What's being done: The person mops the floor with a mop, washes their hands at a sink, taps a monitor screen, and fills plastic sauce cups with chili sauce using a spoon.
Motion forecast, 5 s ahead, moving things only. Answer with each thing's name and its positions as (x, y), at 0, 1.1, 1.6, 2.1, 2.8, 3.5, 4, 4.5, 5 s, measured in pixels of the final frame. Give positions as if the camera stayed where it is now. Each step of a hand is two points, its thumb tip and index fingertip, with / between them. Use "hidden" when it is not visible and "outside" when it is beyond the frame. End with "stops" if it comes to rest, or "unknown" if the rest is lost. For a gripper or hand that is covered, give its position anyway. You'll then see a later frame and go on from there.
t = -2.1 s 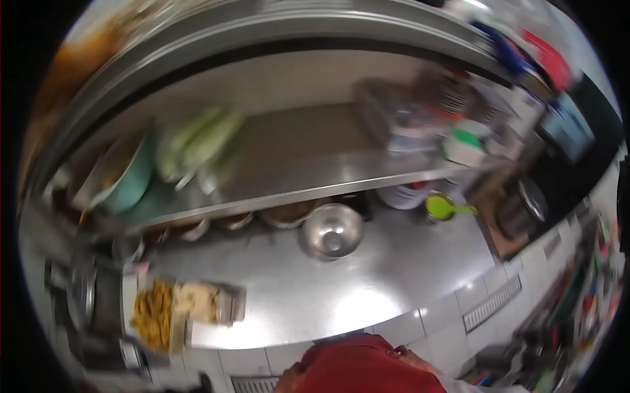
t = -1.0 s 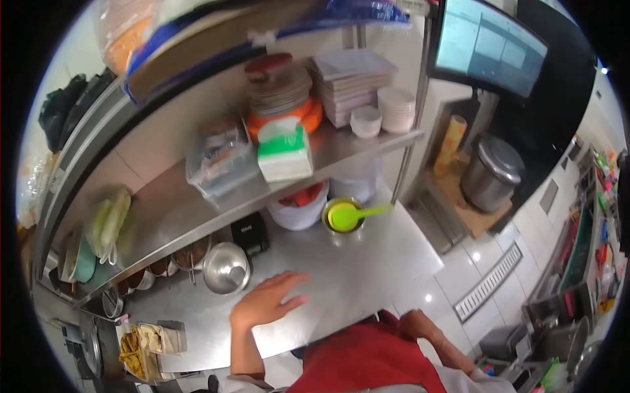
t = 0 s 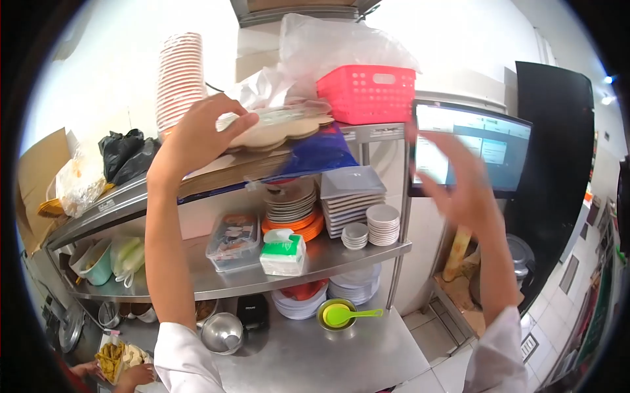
clear plastic cup packaging with orange print: (234, 232) (240, 232) (219, 215) (192, 314) (249, 382) (230, 324) (289, 379) (288, 374) (279, 377)
left hand: (253, 118)/(240, 116) (231, 254)/(226, 250) (166, 204)/(171, 202) (124, 309)/(123, 305) (182, 364)/(192, 369) (193, 358)/(178, 318) (279, 388)/(266, 372) (283, 390)/(267, 372) (288, 389)/(265, 375)
right hand: (418, 172)/(415, 136) (339, 85)/(339, 78) (275, 259)/(265, 255) (231, 250)/(226, 244) (223, 241)/(212, 231) (227, 348)/(208, 313) (291, 383)/(280, 368) (285, 381)/(282, 362) (293, 385)/(293, 350)

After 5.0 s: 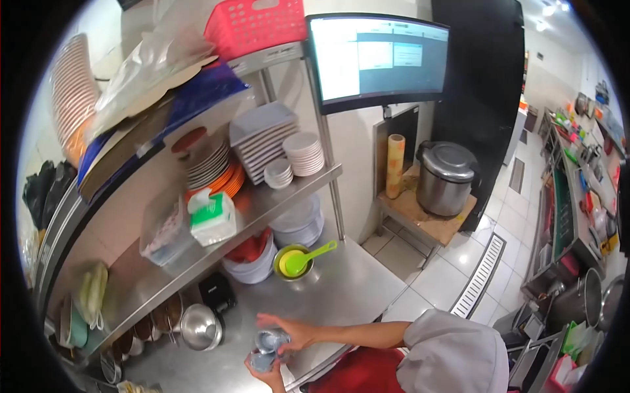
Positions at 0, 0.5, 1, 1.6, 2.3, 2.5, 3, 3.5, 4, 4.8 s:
clear plastic cup packaging with orange print: (268, 349) (271, 341) (278, 342) (277, 338) (276, 330) (276, 329) (309, 323) (315, 334) (315, 331) (311, 326)
left hand: (280, 359)/(253, 353) (285, 351)/(266, 346) (287, 350)/(280, 347) (289, 348)/(278, 342) (289, 340)/(269, 329) (291, 338)/(268, 326) (312, 337)/(298, 322) (281, 341)/(269, 342) (276, 346)/(285, 343) (279, 341)/(279, 333)
right hand: (280, 354)/(262, 317) (288, 338)/(279, 314) (370, 68)/(381, 48) (364, 97)/(371, 83) (363, 81)/(369, 68) (362, 76)/(369, 64) (313, 315)/(307, 311) (338, 320)/(342, 320) (332, 320)/(329, 320) (334, 310)/(328, 312)

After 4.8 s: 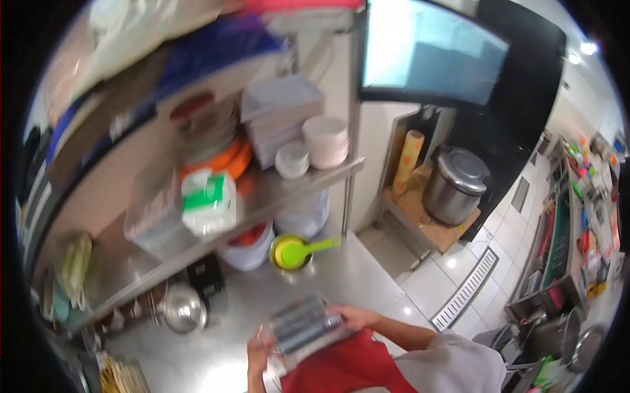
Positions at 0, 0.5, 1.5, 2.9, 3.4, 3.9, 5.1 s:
clear plastic cup packaging with orange print: (303, 327) (290, 328) (254, 342) (281, 338) (281, 336) (286, 336) (285, 363)
left hand: (267, 338)/(268, 330) (261, 335)/(250, 324) (289, 347)/(268, 331) (265, 362)/(266, 358) (254, 344)/(262, 346) (256, 349)/(263, 339) (268, 359)/(266, 358)
right hand: (330, 315)/(323, 315) (321, 316)/(312, 319) (327, 299)/(315, 295) (303, 320)/(299, 327) (298, 309)/(292, 310) (294, 329)/(288, 322) (299, 343)/(297, 342)

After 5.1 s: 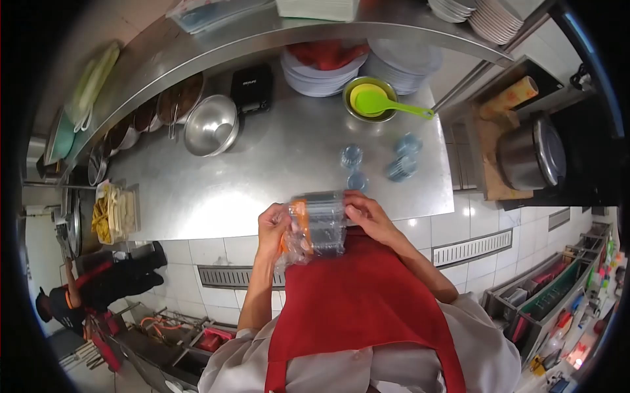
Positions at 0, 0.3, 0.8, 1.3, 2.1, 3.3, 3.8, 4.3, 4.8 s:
clear plastic cup packaging with orange print: (312, 226) (314, 229) (329, 220) (347, 213) (366, 237) (357, 218) (308, 207) (282, 201) (280, 205)
pair of clear sauce cup stacks: hidden hidden hidden hidden (356, 231) (349, 212) (311, 179) (288, 165) (299, 161)
left hand: (292, 213)/(291, 211) (280, 213)/(287, 217) (300, 210)/(296, 213) (303, 200)/(310, 189) (370, 238)/(370, 187) (335, 194)/(345, 170) (277, 179)/(311, 187) (261, 168)/(275, 169) (240, 175)/(260, 179)
right hand: (345, 208)/(340, 205) (344, 200)/(335, 199) (347, 207)/(339, 192) (373, 189)/(353, 187) (370, 210)/(373, 188) unknown

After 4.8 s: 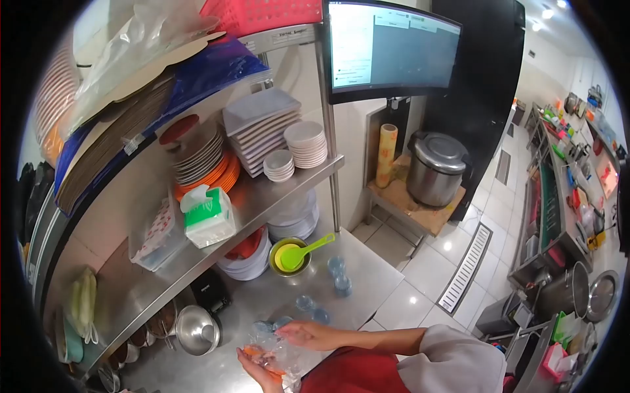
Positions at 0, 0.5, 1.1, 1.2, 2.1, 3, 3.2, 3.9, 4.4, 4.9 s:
clear plastic cup packaging with orange print: (273, 358) (290, 334) (298, 319) (308, 313) (303, 298) (334, 318) (366, 239) (407, 344) (530, 322) (520, 298)
left hand: (237, 351)/(251, 348) (257, 332)/(271, 329) (264, 318)/(278, 315) (270, 314)/(284, 310) (293, 322)/(288, 310) (309, 355)/(300, 340) (273, 340)/(246, 330) (395, 341)/(392, 326) (450, 332)/(443, 324) (437, 343)/(430, 344)
right hand: (288, 346)/(279, 333) (354, 65)/(363, 36) (335, 282)/(316, 247) (335, 326)/(309, 296) (329, 317)/(316, 288) (361, 273)/(358, 272) (395, 225)/(393, 222) (419, 353)/(430, 329) (527, 326)/(531, 319) (520, 301)/(521, 301)

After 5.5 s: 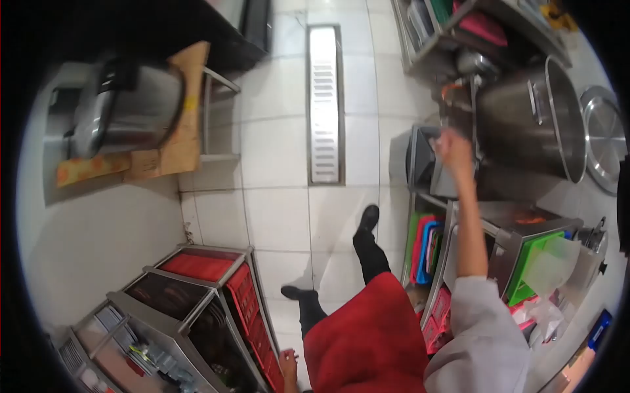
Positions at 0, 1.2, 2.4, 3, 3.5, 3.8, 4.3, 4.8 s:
pair of tall clear sauce cup stacks: hidden (159, 373) outside outside outside outside outside hidden
short stack of clear sauce cups: (173, 374) (173, 374) (173, 374) (173, 374) (173, 374) (172, 379) outside outside
short stack of clear sauce cups: (184, 378) (184, 378) (184, 378) (184, 378) (181, 377) (181, 374) outside outside
left hand: (292, 350)/(292, 350) outside outside outside outside outside outside outside
right hand: (440, 139)/(443, 138) outside/(148, 388) outside outside outside outside outside outside

